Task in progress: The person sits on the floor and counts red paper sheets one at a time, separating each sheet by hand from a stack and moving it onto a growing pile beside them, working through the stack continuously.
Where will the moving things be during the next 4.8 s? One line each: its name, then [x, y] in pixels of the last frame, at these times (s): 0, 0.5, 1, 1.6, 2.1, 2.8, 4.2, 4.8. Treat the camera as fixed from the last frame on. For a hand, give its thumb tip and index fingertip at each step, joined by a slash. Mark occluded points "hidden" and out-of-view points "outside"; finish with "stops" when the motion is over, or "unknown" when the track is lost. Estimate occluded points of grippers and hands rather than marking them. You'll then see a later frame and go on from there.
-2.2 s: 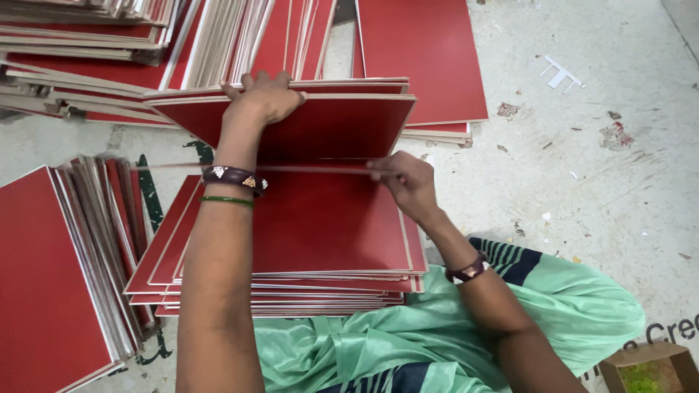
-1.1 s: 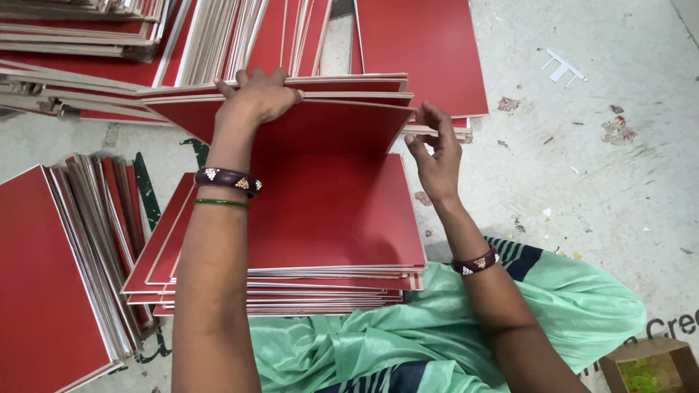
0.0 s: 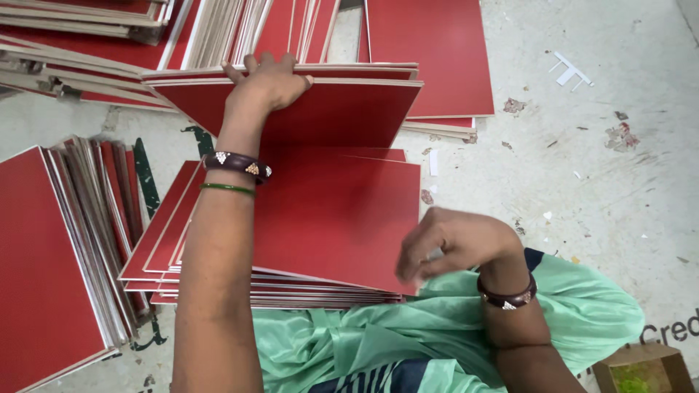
bunch of red sheets: [300, 107] [302, 104] [301, 106] [304, 90] [304, 88] [301, 102] [301, 104] [300, 90]
red sheet: hidden hidden hidden [303, 126] [303, 124] [295, 200] hidden hidden
left hand: [307, 80]/[289, 58] [307, 88]/[290, 61] [306, 93]/[294, 63] [307, 112]/[298, 62] [309, 104]/[298, 62] [313, 81]/[295, 52] [307, 81]/[297, 55] [307, 88]/[300, 59]
right hand: [419, 273]/[403, 271] [401, 144]/[426, 97] [399, 141]/[422, 102] [417, 136]/[422, 118] [420, 144]/[420, 131] [425, 215]/[409, 217] [444, 241]/[421, 217] [412, 129]/[421, 105]

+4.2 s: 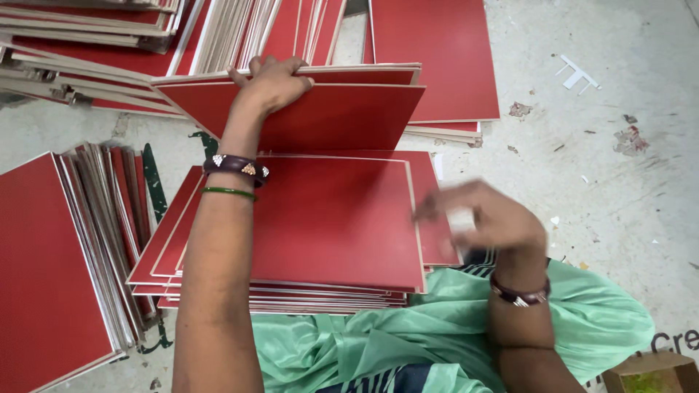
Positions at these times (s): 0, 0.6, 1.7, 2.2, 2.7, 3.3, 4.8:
red sheet: hidden [316, 123] [301, 191] [306, 221] hidden hidden hidden
red sheet: hidden hidden hidden hidden hidden [310, 123] [308, 176]
left hand: [312, 87]/[302, 61] [312, 93]/[305, 65] [312, 66]/[307, 66] [306, 66]/[302, 73] [307, 69]/[303, 80] [308, 74]/[302, 84] [321, 66]/[318, 69]
right hand: [449, 247]/[425, 222] [416, 134]/[425, 110] [368, 212]/[354, 195] [396, 152]/[403, 103] [398, 113]/[420, 73] [409, 117]/[413, 116] [405, 150]/[398, 154]

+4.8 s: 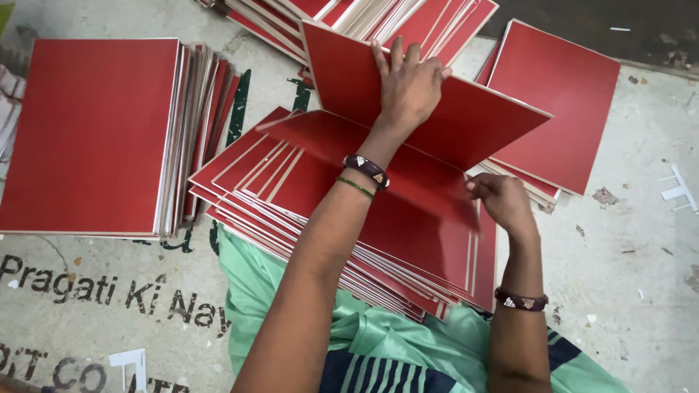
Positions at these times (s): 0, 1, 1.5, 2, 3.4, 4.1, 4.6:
bunch of red sheets: [421, 100] [394, 117] [397, 127] [386, 134] hidden hidden hidden
thick stack of red sheets: [349, 218] [349, 218] [349, 218] [349, 218] [354, 204] [356, 201] [356, 185]
red sheet: [377, 164] [376, 191] [376, 191] [376, 191] hidden hidden hidden
left hand: [445, 69]/[437, 71] [414, 115]/[401, 122] [403, 122]/[392, 125] [392, 137]/[385, 137] [346, 208]/[338, 206] [228, 189]/[203, 182] [219, 145]/[194, 134]
right hand: [479, 182]/[470, 182] [488, 158]/[489, 151] [515, 173]/[506, 163] [498, 186]/[488, 177] [446, 220]/[482, 211] [354, 298]/[373, 233] [401, 263]/[383, 201]

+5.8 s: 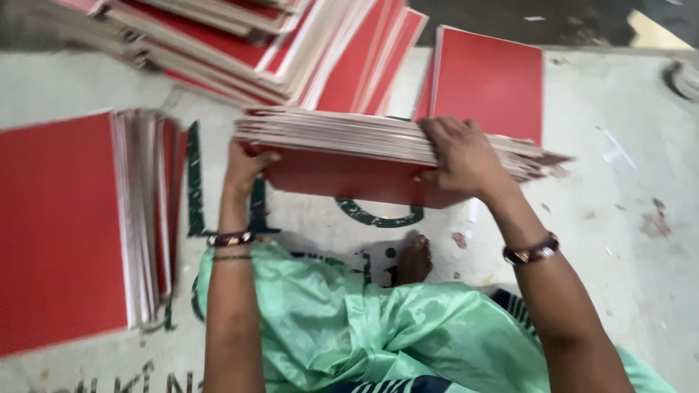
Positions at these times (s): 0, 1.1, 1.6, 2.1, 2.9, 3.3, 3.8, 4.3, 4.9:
thick stack of red sheets: [377, 156] [381, 167] [418, 155] [416, 145] [161, 225] [135, 217] [62, 208] [69, 211] [69, 211]
thin stack of red sheets: [488, 85] [488, 85] [488, 85] [488, 85] [488, 85] [488, 85] [488, 85] [488, 85] [481, 107]
left hand: [284, 151]/[267, 112] [285, 165]/[277, 134] [305, 168]/[274, 137] [238, 296]/[189, 257] [77, 329]/[43, 371] [49, 337]/[14, 370] [98, 270]/[28, 267] unknown
right hand: [416, 181]/[420, 120] [495, 205]/[498, 163] [506, 176]/[518, 145] unknown

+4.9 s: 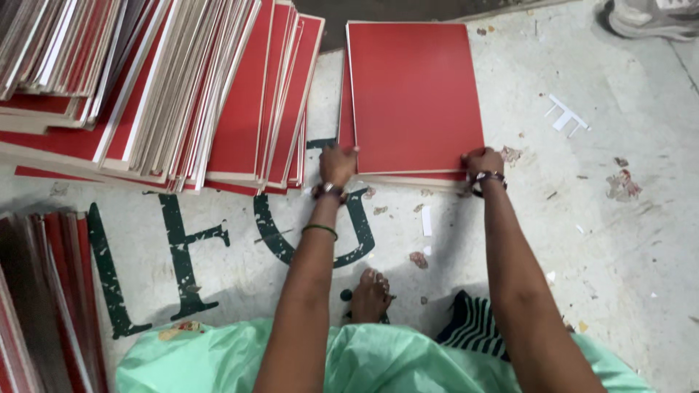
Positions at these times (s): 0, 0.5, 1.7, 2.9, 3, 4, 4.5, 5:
thin stack of red sheets: [415, 100] [406, 110] [441, 193] [284, 246] [286, 244] [247, 254] [228, 291] [241, 264]
left hand: [364, 139]/[335, 138] [364, 163]/[340, 164] [386, 317]/[384, 282] [161, 290]/[111, 262] [172, 291]/[95, 269] [78, 251]/[20, 196] [161, 269]/[71, 275] [167, 235]/[102, 225]
right hand: [452, 147]/[472, 148] [434, 173]/[457, 167] [509, 224]/[509, 184] [417, 240]/[438, 158] [433, 234]/[430, 159] [350, 293]/[375, 272] [352, 379]/[325, 326] [393, 317]/[344, 298]

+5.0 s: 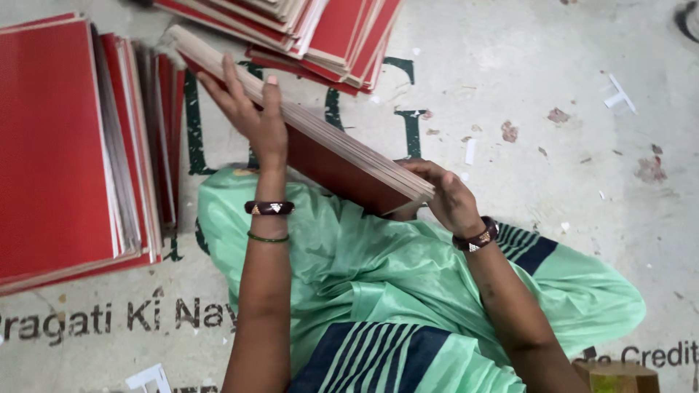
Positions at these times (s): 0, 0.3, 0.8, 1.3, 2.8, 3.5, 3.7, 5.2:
thin stack of red sheets: [311, 136] [309, 129] [295, 137] [311, 139] [275, 165] [288, 159] [295, 148] [294, 152]
red sheet: hidden hidden [317, 111] [318, 114] [296, 145] [344, 78] stops
left hand: [270, 83]/[224, 57] [266, 76]/[224, 50] [250, 89]/[205, 63] [266, 83]/[247, 64] [237, 124]/[213, 99] [247, 117]/[221, 91] [256, 102]/[223, 73] [252, 109]/[248, 89]
right hand: [450, 174]/[403, 169] [437, 177]/[411, 172] [437, 160]/[414, 163] [438, 167]/[420, 180] [410, 203]/[406, 197] [441, 83]/[448, 84] [446, 84]/[466, 72] [386, 167]/[378, 160]

